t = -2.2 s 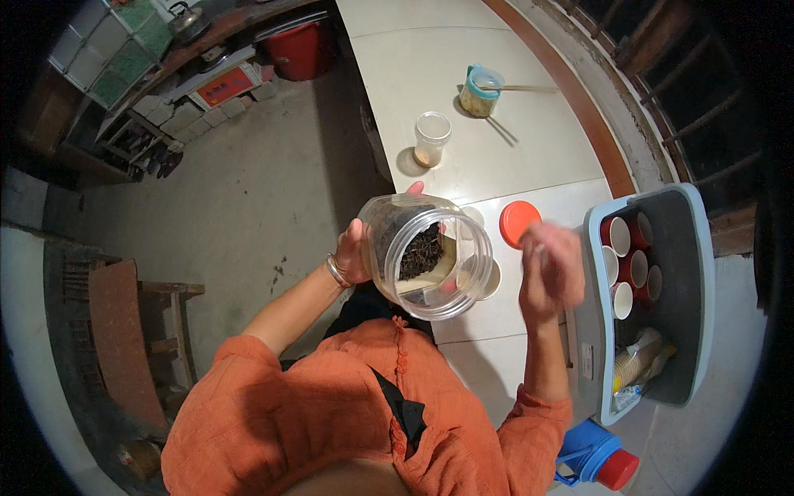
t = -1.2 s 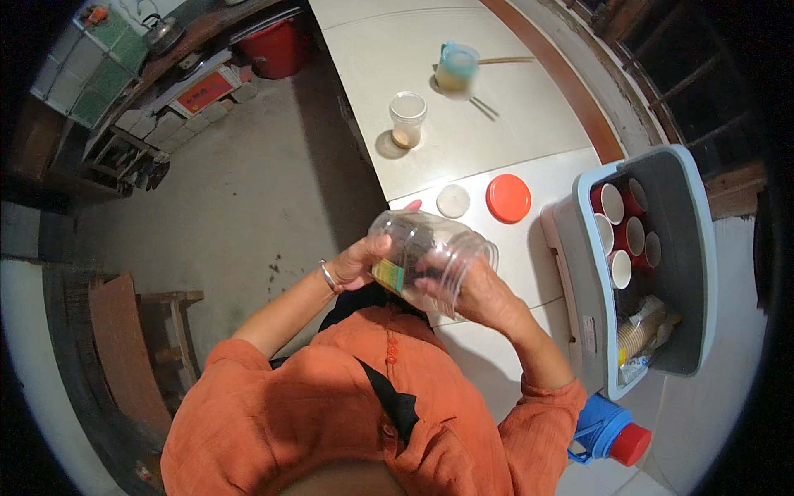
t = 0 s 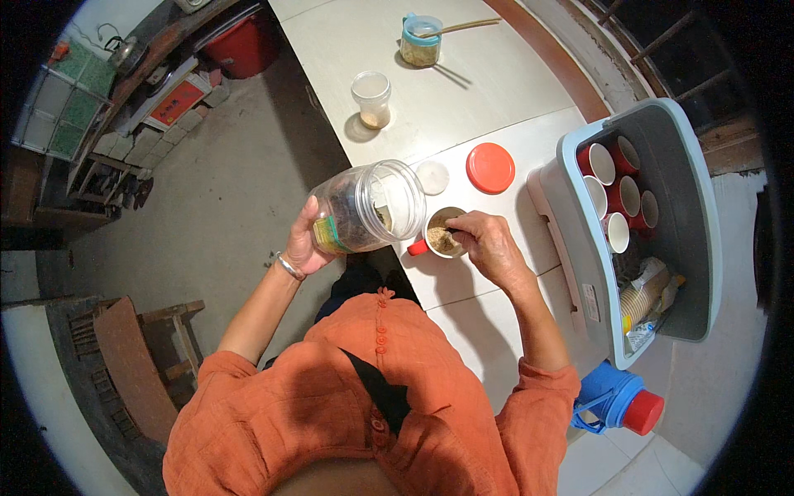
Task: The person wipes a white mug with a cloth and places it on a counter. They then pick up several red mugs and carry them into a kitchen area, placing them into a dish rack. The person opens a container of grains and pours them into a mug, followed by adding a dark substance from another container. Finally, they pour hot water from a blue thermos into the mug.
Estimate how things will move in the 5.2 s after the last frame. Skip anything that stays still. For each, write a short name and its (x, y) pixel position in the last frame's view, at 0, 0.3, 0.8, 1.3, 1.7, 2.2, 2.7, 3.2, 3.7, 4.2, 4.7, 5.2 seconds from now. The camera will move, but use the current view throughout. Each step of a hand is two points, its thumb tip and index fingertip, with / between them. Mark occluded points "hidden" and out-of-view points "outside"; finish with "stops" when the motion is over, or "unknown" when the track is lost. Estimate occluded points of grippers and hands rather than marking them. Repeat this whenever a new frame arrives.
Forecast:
large clear plastic jar of tea leaves: (367, 208) (371, 212) (372, 215) (409, 245) (405, 238) (400, 231) (373, 217) (367, 216) (364, 218) (367, 214) (361, 210) (368, 205)
orange screw lid: (490, 167) (490, 167) (490, 167) (490, 167) (490, 167) (490, 167) (490, 167) (490, 167) (490, 167) (490, 167) (478, 162) (388, 184)
small translucent round lid: (432, 177) (432, 177) (432, 177) (432, 177) (432, 177) (432, 177) (432, 177) (432, 177) (427, 172) (444, 158) stops
left hand: (310, 196)/(356, 194) (313, 198)/(359, 196) (317, 204)/(357, 191) (362, 242)/(388, 184) unknown
right hand: (457, 233)/(451, 223) (453, 228)/(447, 222) (451, 223)/(449, 215) (406, 265)/(394, 241) (401, 280)/(396, 259) (428, 243)/(427, 238) (460, 231)/(456, 222) (449, 233)/(447, 217) (431, 199)/(422, 153) (445, 172)/(444, 135) (475, 195)/(482, 136) (416, 234)/(403, 140)

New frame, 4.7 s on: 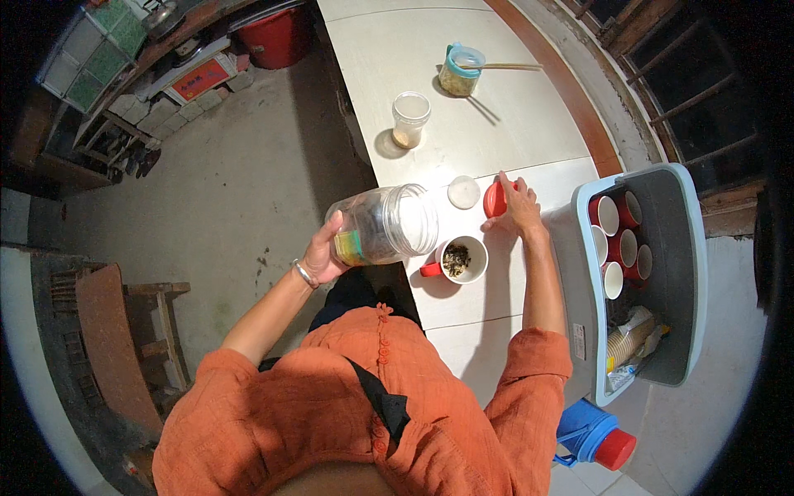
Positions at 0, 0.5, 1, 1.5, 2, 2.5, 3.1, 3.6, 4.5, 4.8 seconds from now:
large clear plastic jar of tea leaves: (382, 226) (391, 222) (389, 225) (403, 226) (427, 212) (446, 191) (471, 231) (472, 203) stops
orange screw lid: (499, 200) (451, 212) (442, 223) (492, 269) (473, 196) (469, 156) (501, 194) (514, 167) (519, 162) (526, 165)
left hand: (335, 209)/(371, 209) (349, 204)/(384, 197) (354, 208)/(385, 195) (373, 245)/(375, 172) (392, 229)/(402, 164) (413, 182)/(448, 143) (460, 174)/(486, 213) (444, 181)/(475, 163) (445, 166)/(475, 176) (438, 178)/(468, 163)
right hand: (486, 229)/(501, 174) (438, 259)/(443, 168) (430, 262)/(438, 174) (449, 277)/(466, 182) (453, 262)/(489, 171) (455, 235)/(513, 167) (469, 275)/(504, 201) (482, 236)/(537, 176) (483, 230)/(545, 170) (488, 217)/(549, 178)

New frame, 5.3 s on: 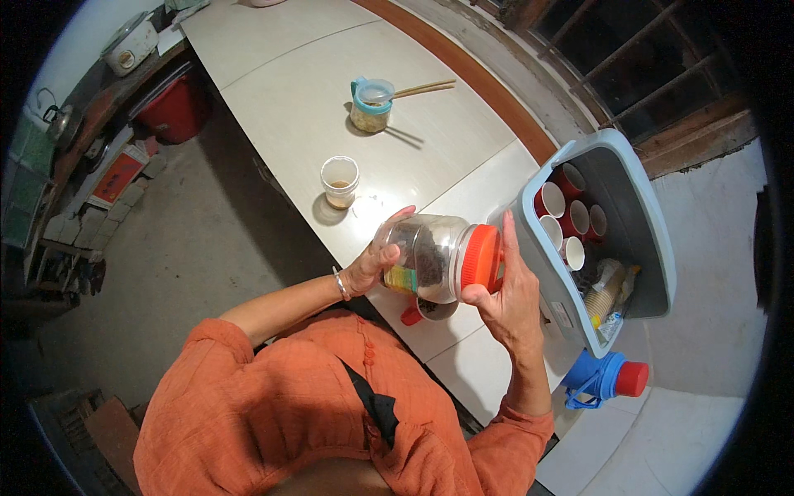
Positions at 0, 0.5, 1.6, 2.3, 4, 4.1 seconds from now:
large clear plastic jar of tea leaves: (428, 257) (423, 253) (425, 249) (427, 243) (466, 160) (468, 160)
orange screw lid: (481, 260) (475, 253) (470, 250) (471, 253) (484, 143) (485, 143)
left hand: (393, 247)/(413, 211) (392, 238)/(415, 220) (393, 232)/(410, 206) (392, 226)/(411, 194) (381, 111)/(380, 76) (382, 110)/(381, 77)
right hand: (454, 292)/(511, 216) (458, 302)/(503, 219) (454, 277)/(489, 207) (452, 259)/(492, 208) (460, 151)/(485, 121) (455, 154)/(476, 124)

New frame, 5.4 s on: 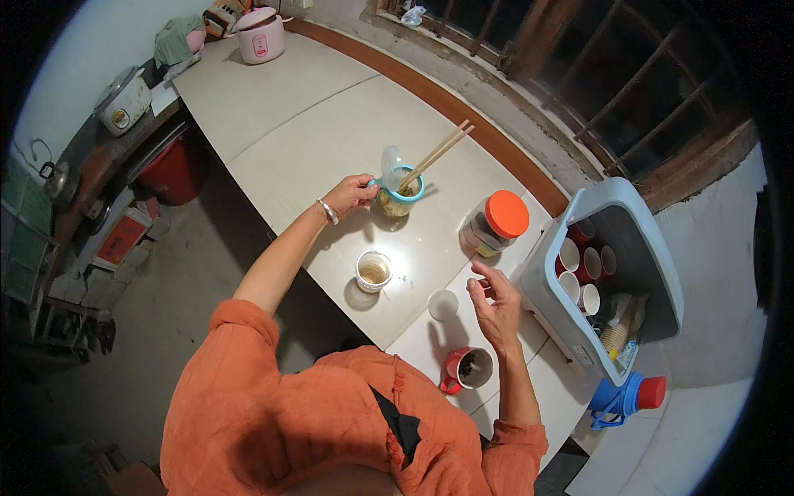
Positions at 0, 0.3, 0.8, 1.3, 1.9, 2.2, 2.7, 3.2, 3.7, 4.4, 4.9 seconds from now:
small teal-rimmed container with flip lid: (398, 192) (431, 200) (461, 344) (422, 379) (419, 386) (430, 378) (437, 368) stops
pair of wooden chopsticks: (437, 153) (492, 165) (537, 375) (529, 429) (524, 424) (535, 399) (544, 395) (530, 387) (526, 378) (513, 363) (513, 363)
left hand: (379, 185)/(375, 192) (393, 192)/(390, 206) (432, 366)/(432, 364) (403, 422)/(403, 408) (403, 429)/(402, 422) (413, 418)/(413, 415) (415, 407)/(417, 402) (417, 411)/(415, 407) stops
right hand: (473, 283)/(475, 264) (493, 270)/(502, 244) (527, 365)/(520, 363) (513, 422)/(512, 419) (510, 416)/(505, 415) (542, 389)/(528, 389) (547, 386)/(533, 386) (542, 376)/(529, 379) (544, 364)/(530, 368) (536, 349)/(524, 356) (535, 349)/(524, 356)

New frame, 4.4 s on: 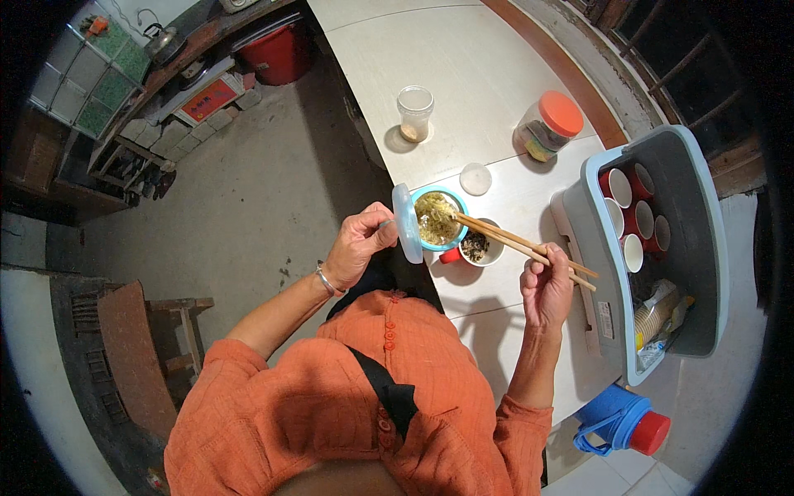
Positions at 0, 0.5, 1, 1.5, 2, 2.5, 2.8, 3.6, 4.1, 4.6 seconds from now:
small teal-rimmed container with flip lid: (437, 218) (437, 219) (425, 214) (426, 215) (432, 220) (424, 224) (436, 212) (480, 49) (489, 72) (493, 77)
pair of wooden chopsticks: (525, 248) (525, 250) (544, 259) (547, 275) (538, 264) (493, 248) (501, 221) (530, 29) (534, 55) (537, 62)
left hand: (392, 224)/(394, 241) (392, 225)/(393, 242) (384, 222)/(389, 237) (384, 222)/(388, 239) (392, 229)/(390, 244) (386, 231)/(387, 244) (395, 211)/(390, 227) (471, 39)/(461, 48) (483, 66)/(472, 73) (486, 73)/(473, 80)
right hand: (557, 246)/(540, 249) (555, 248)/(540, 251) (572, 262)/(564, 267) (569, 274)/(557, 277) (568, 262)/(553, 263) (477, 236)/(473, 237) (476, 215)/(476, 213) (481, 197)/(499, 168) (470, 212)/(486, 177) (472, 197)/(491, 170)

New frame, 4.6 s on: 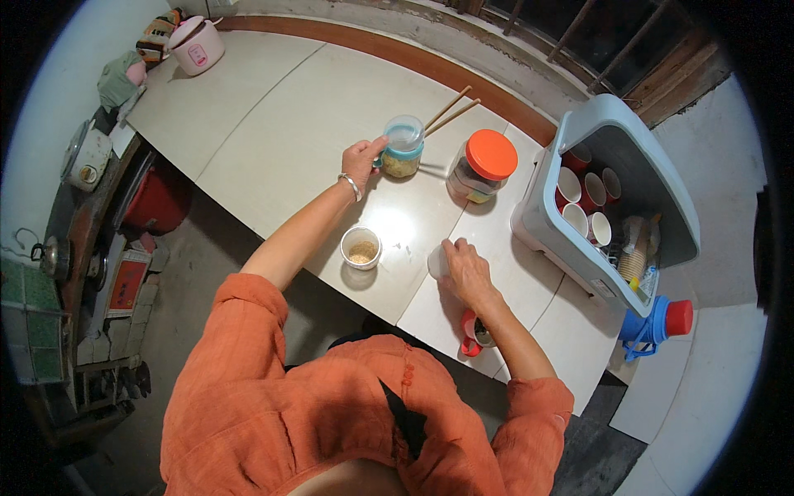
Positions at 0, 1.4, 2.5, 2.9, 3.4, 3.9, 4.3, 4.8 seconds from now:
small translucent round lid: (439, 262) (361, 247) stops
red mug with white interior: (479, 331) (479, 331) (567, 368) (581, 381) (581, 391) (582, 388) (581, 382) (604, 395)
blue thermos: (644, 326) (644, 326) (644, 326) (644, 326) (644, 326) (644, 326) (645, 323) (636, 369)
red thermos cap: (679, 317) (679, 317) (679, 317) (677, 310) (634, 327) (626, 335) stops
left hand: (386, 139)/(375, 153) (443, 345)/(445, 325) (541, 378)/(532, 384) (560, 393)/(552, 398) (567, 408)/(561, 412) (571, 406)/(566, 410) (575, 402)/(570, 399) (597, 406)/(595, 394)
right hand: (445, 273)/(448, 240) (564, 334)/(567, 322) (645, 363)/(651, 360) (672, 306)/(693, 304) (620, 340)/(646, 316) (642, 349)/(658, 346) (645, 331)/(637, 335) (644, 367)/(638, 373)

